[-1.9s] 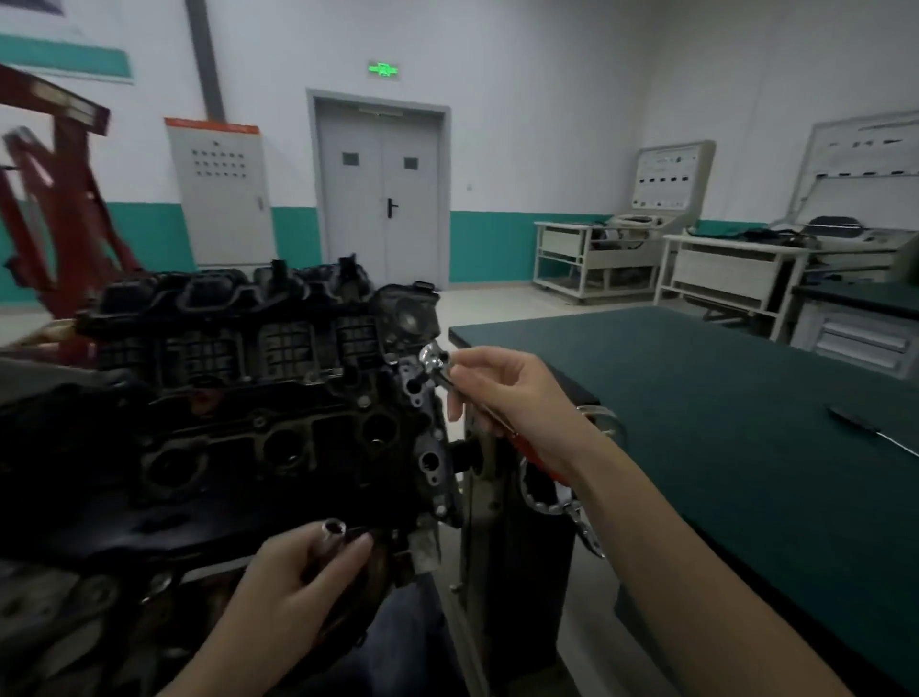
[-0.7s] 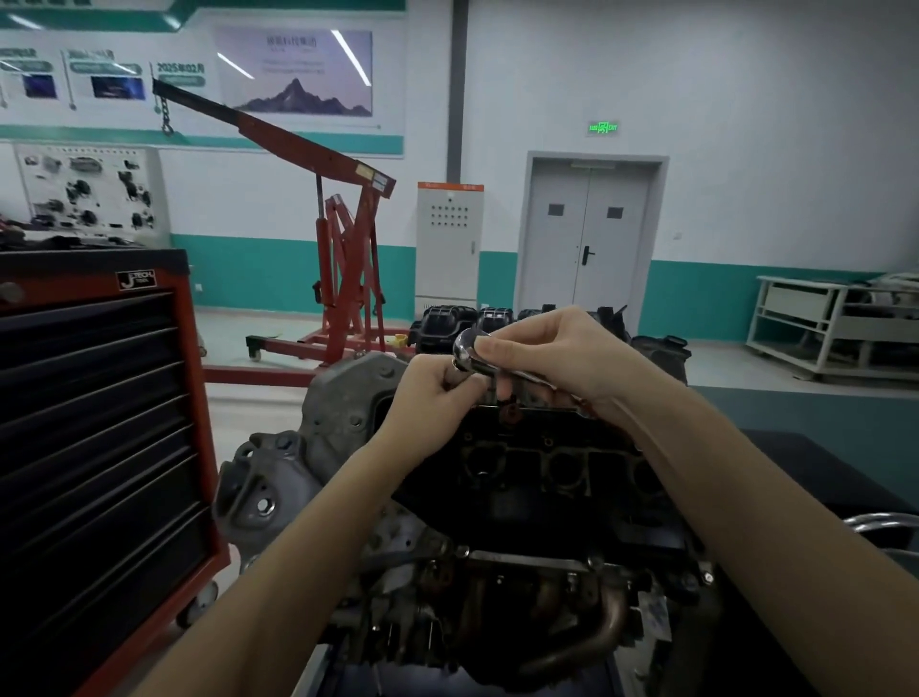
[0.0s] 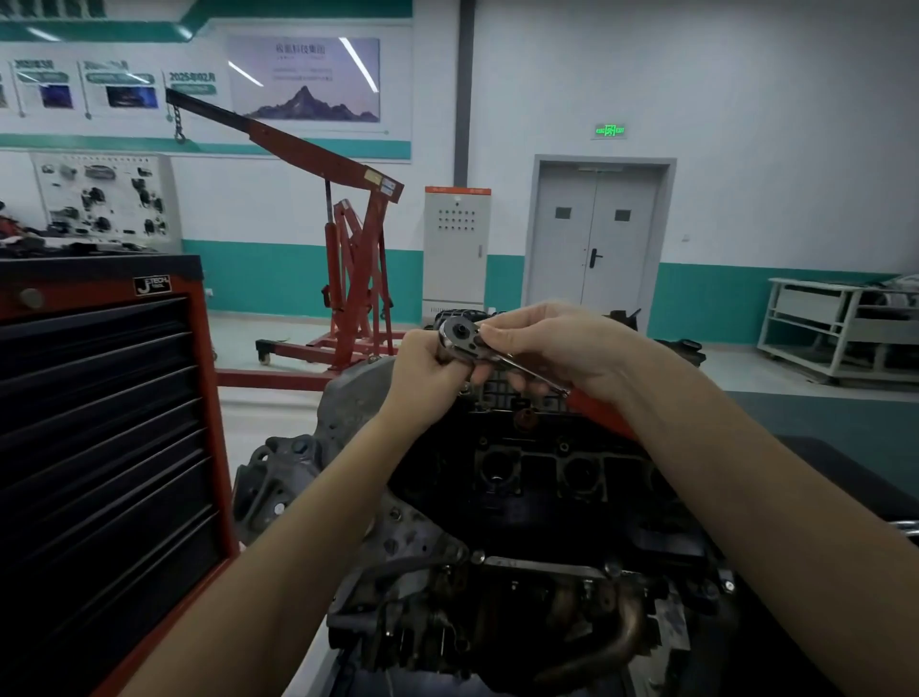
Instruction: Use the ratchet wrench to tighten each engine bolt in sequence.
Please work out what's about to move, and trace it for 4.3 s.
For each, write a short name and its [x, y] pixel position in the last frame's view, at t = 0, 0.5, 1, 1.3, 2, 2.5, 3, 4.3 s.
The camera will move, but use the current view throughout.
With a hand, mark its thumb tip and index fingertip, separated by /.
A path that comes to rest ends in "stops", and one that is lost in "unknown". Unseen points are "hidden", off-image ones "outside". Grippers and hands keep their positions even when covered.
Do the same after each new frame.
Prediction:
ratchet wrench with red handle: [553, 385] [516, 384] [477, 366] [479, 388] [487, 415] [475, 381] [499, 473] [480, 385]
metal socket extension bar: [418, 444] [407, 440] [396, 436] hidden hidden hidden hidden hidden
left hand: [483, 346]/[476, 376] [453, 372]/[463, 390] [403, 380]/[394, 394] [402, 408]/[405, 410] [440, 421]/[428, 442] [442, 438]/[422, 453] [452, 431]/[422, 460] [453, 428]/[430, 461]
right hand: [473, 335]/[458, 350] [436, 384]/[436, 365] [524, 389]/[523, 370] [533, 401]/[530, 372] [560, 367]/[562, 399] [506, 303]/[524, 329] [582, 444]/[575, 478] [508, 317]/[530, 337]

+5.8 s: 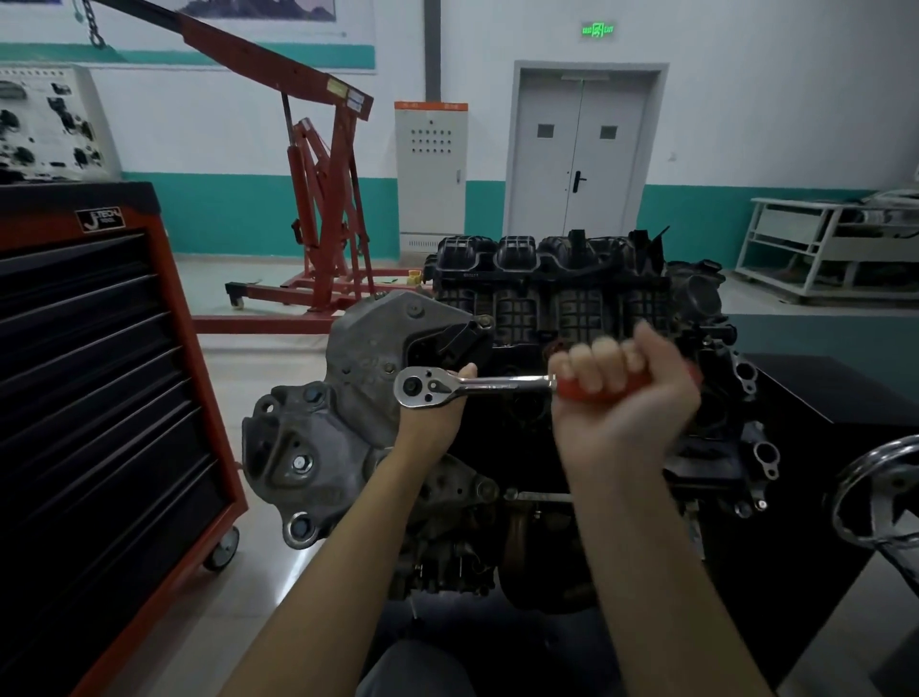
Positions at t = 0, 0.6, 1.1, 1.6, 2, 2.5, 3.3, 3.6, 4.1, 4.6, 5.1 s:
ratchet wrench with red handle: [538, 384] [536, 408] [506, 320] [533, 421] [496, 313] [527, 404] [536, 420] [506, 325] [533, 414] [492, 308] [532, 407]
left hand: [466, 367]/[459, 398] [468, 362]/[447, 402] [470, 382]/[447, 401] [460, 367]/[448, 406] [474, 382]/[452, 411] [465, 373]/[445, 409] [465, 365]/[445, 416] [468, 373]/[451, 406] [469, 357]/[449, 400] [479, 361]/[459, 400] [475, 356]/[447, 406]
right hand: [622, 324]/[637, 369] [634, 374]/[637, 418] [533, 223]/[569, 247] [632, 386]/[639, 434] [509, 216]/[546, 234] [614, 353]/[626, 402] [636, 379]/[636, 423] [539, 229]/[574, 253] [625, 377]/[631, 425] [505, 211]/[540, 229] [623, 364]/[627, 412]

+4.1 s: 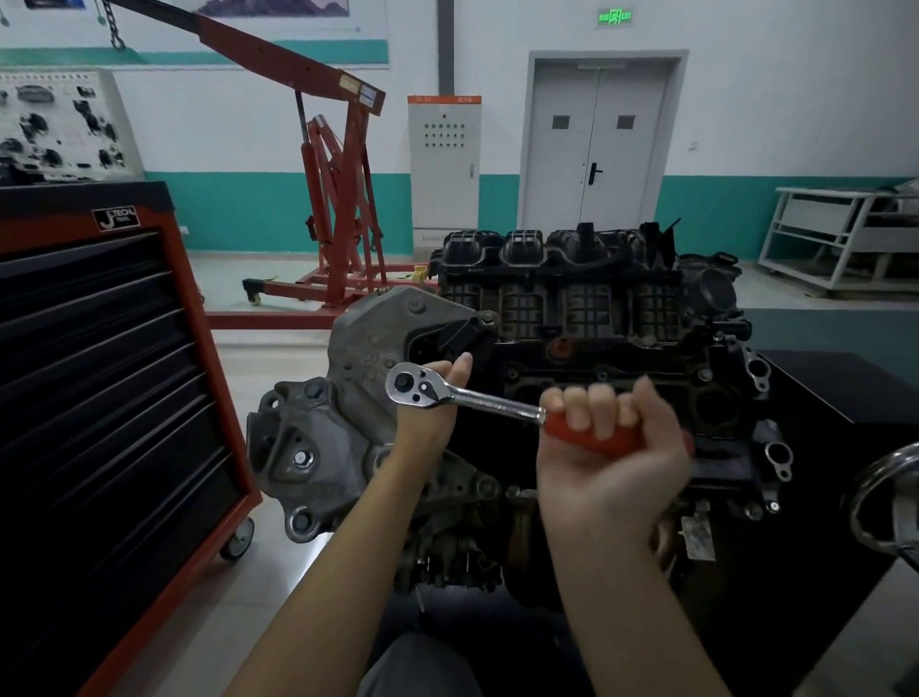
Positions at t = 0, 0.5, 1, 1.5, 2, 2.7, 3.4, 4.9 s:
ratchet wrench with red handle: [531, 412] [490, 304] [531, 405] [495, 320] [531, 378] [529, 418] [524, 430] [535, 430]
left hand: [469, 354]/[448, 397] [479, 357]/[458, 398] [475, 353]/[446, 403] [470, 358]/[461, 402] [472, 357]/[469, 401] [474, 349]/[441, 403] [475, 357]/[452, 407] [483, 354]/[453, 401]
right hand: [624, 375]/[627, 425] [501, 204]/[536, 222] [623, 362]/[624, 412] [526, 226]/[558, 253] [613, 315]/[634, 362] [622, 380]/[631, 434] [624, 402]/[623, 451] [631, 403]/[634, 459]

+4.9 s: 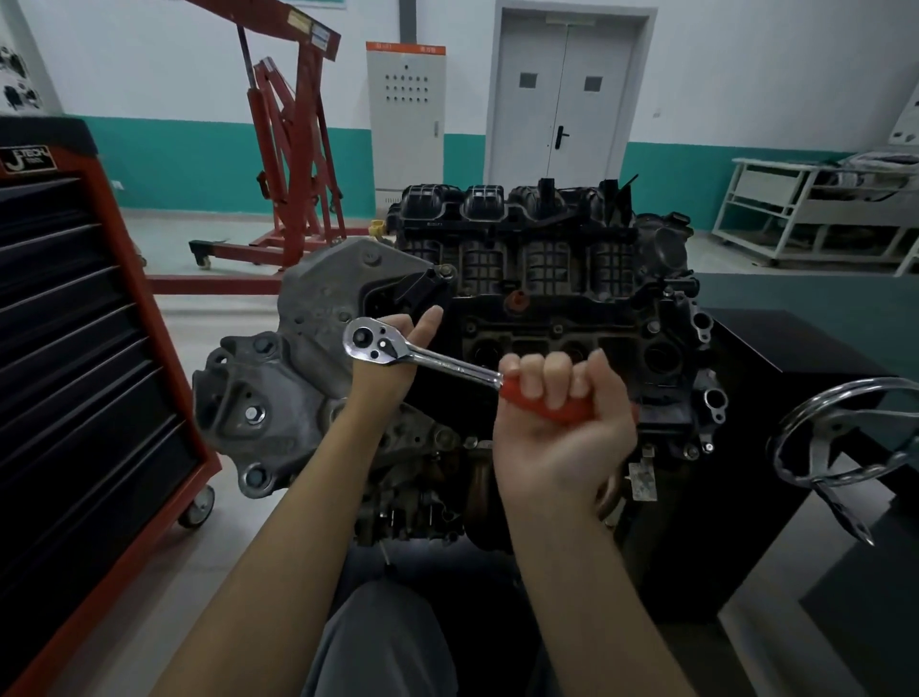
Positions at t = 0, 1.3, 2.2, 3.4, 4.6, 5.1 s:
ratchet wrench with red handle: [488, 378] [468, 290] [484, 345] [466, 283] [478, 400] [474, 277]
right hand: [579, 346]/[579, 397] [513, 200]/[541, 233] [565, 297]/[572, 339] [515, 193]/[540, 223] [578, 388]/[565, 431] [515, 178]/[542, 207]

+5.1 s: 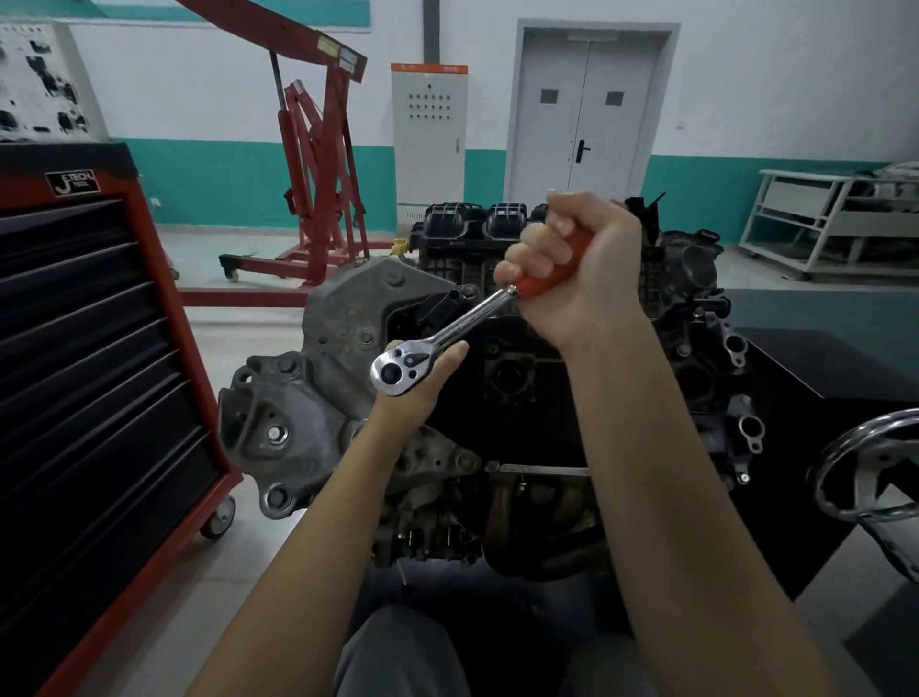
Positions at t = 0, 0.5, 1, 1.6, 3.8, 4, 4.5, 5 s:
ratchet wrench with red handle: [498, 300] [504, 373] [496, 385] [494, 308] [504, 371] [499, 308] [481, 406] [498, 310]
left hand: [463, 340]/[433, 381] [459, 337]/[419, 372] [452, 336]/[420, 367] [459, 342]/[455, 369] [448, 326]/[426, 368] [447, 338]/[450, 373] [448, 317]/[417, 368] [450, 338]/[456, 368]
right hand: [541, 202]/[570, 233] [597, 325]/[602, 374] [591, 342]/[592, 391] [543, 212]/[569, 244] [584, 329]/[594, 369] [551, 221]/[575, 252] [585, 374]/[562, 441] [550, 228]/[574, 256]

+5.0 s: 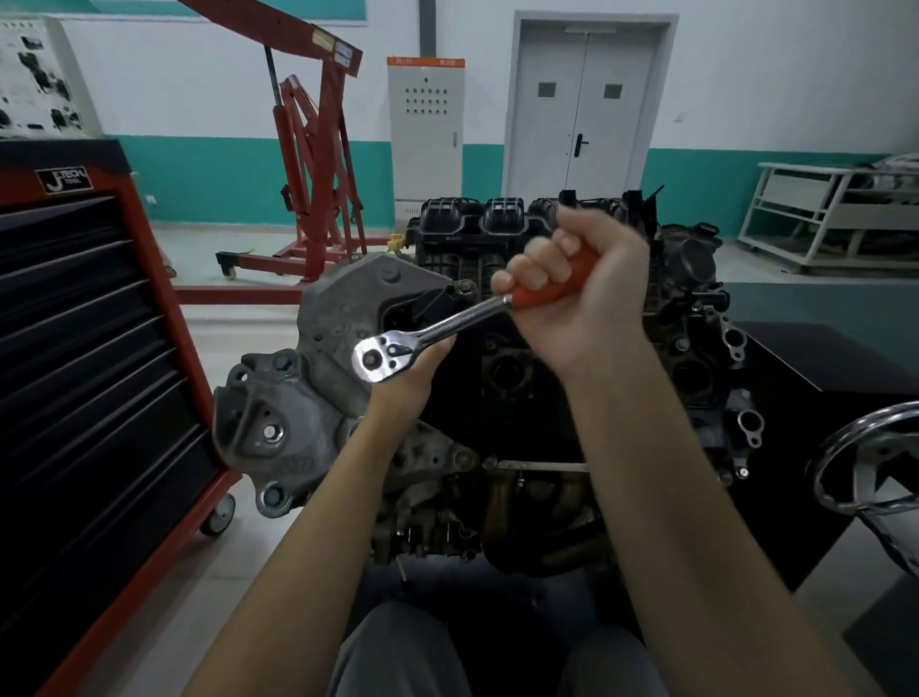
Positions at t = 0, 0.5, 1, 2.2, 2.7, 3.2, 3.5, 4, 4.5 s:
ratchet wrench with red handle: [495, 305] [495, 366] [496, 356] [499, 373] [505, 347] [505, 321] [500, 359] [506, 320] [506, 408]
left hand: [447, 334]/[454, 364] [442, 334]/[420, 372] [438, 330]/[417, 360] [439, 333]/[420, 365] [453, 335]/[432, 366] [455, 338]/[446, 358] [453, 334]/[421, 366] [447, 335]/[441, 361] [453, 329]/[423, 370]
right hand: [547, 221]/[572, 249] [582, 318]/[592, 361] [581, 296]/[588, 338] [582, 315]/[591, 357] [579, 283]/[591, 320] [566, 242]/[589, 275] [578, 298]/[589, 339] [569, 242]/[594, 276] [607, 388]/[598, 438]

